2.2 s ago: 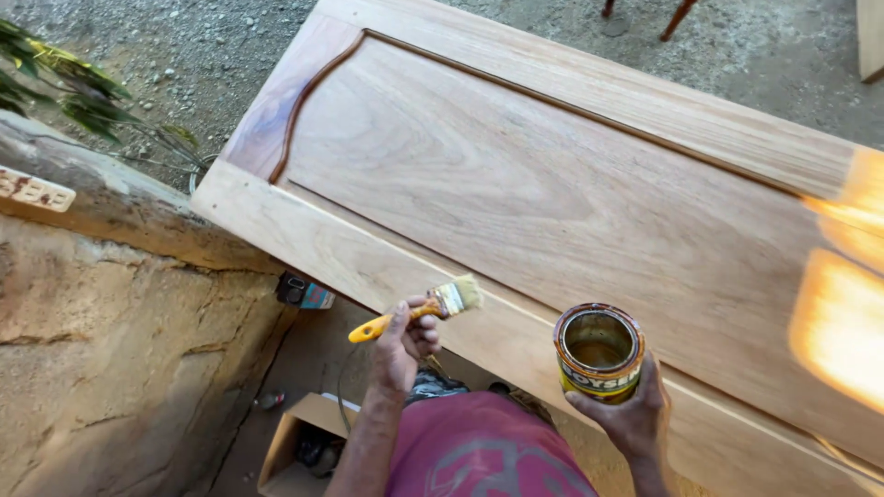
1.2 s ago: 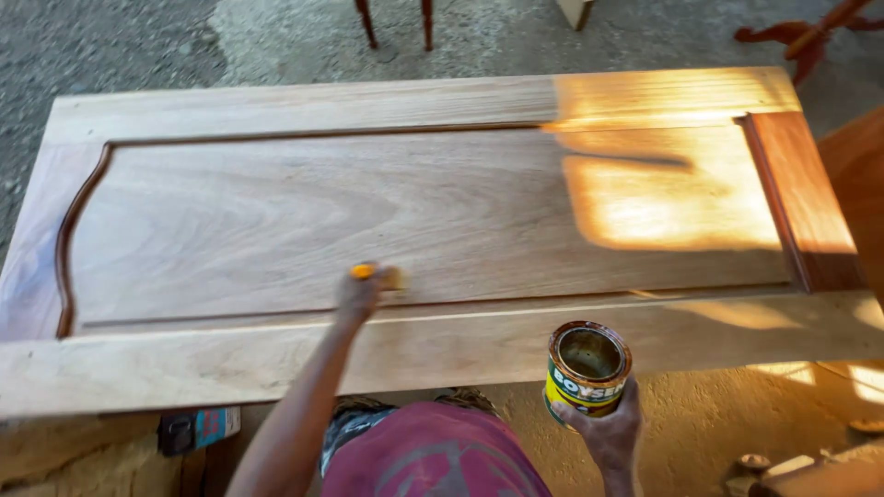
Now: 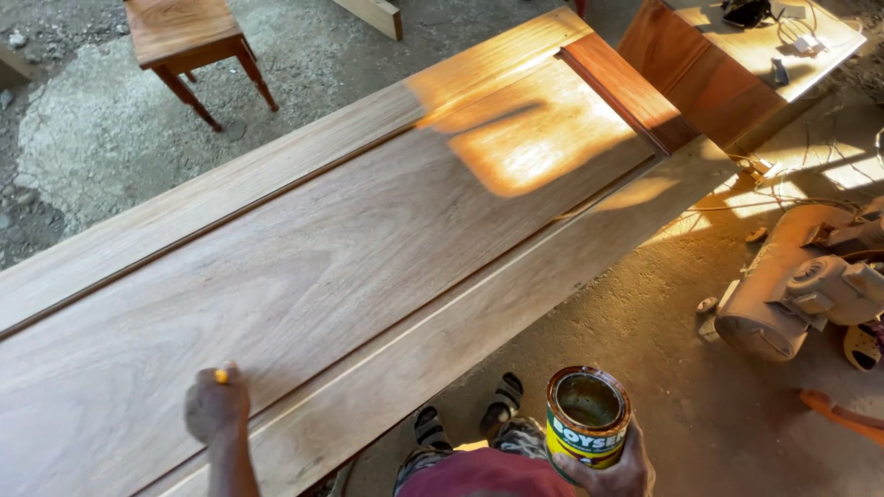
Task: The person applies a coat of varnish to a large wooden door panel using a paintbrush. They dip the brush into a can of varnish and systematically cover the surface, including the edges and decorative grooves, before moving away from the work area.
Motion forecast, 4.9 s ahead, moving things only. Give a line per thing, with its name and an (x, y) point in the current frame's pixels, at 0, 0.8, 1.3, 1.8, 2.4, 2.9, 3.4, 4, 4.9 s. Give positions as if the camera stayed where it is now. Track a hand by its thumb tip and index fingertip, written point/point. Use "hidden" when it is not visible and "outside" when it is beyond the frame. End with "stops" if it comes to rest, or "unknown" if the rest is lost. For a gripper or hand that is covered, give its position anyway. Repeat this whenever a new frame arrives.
paintbrush with yellow handle: (224, 376) (451, 284) (444, 291) (558, 214) (601, 194) (643, 166) (627, 166) (424, 290) (465, 273)
open Boysen varnish can: (587, 418) (719, 324) (744, 279) (725, 231) (780, 146) (779, 151) (773, 148) (753, 154) hidden
left hand: (243, 361)/(229, 372) (452, 274)/(453, 278) (454, 275)/(441, 289) (569, 202)/(558, 212) (607, 185)/(595, 199) (645, 164)/(644, 166) (630, 176)/(626, 184) (430, 286)/(429, 293) (484, 272)/(479, 270)
right hand: (558, 452)/(607, 399) (699, 358)/(731, 312) (723, 309)/(758, 268) (718, 261)/(736, 223) (771, 176)/(788, 136) (771, 178)/(785, 143) (766, 181)/(777, 141) (748, 184)/(752, 143) unknown

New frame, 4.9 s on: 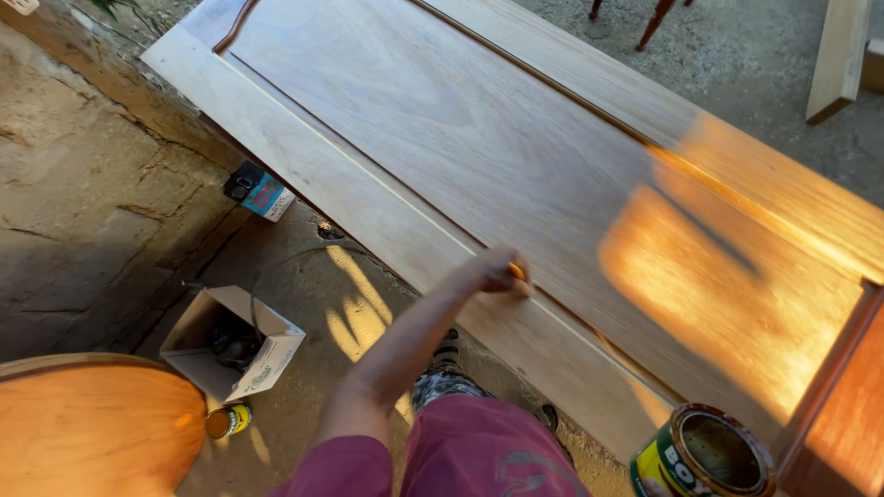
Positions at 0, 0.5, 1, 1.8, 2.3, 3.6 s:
paintbrush with yellow handle: (518, 275) (310, 166) (314, 353) (241, 475) outside hidden
open Boysen varnish can: hidden hidden (477, 281) (371, 367) (282, 408) (117, 388)
left hand: (527, 292)/(528, 287) (322, 161)/(324, 163) (304, 350)/(316, 347) (248, 485)/(239, 478) outside (74, 419)/(73, 435)

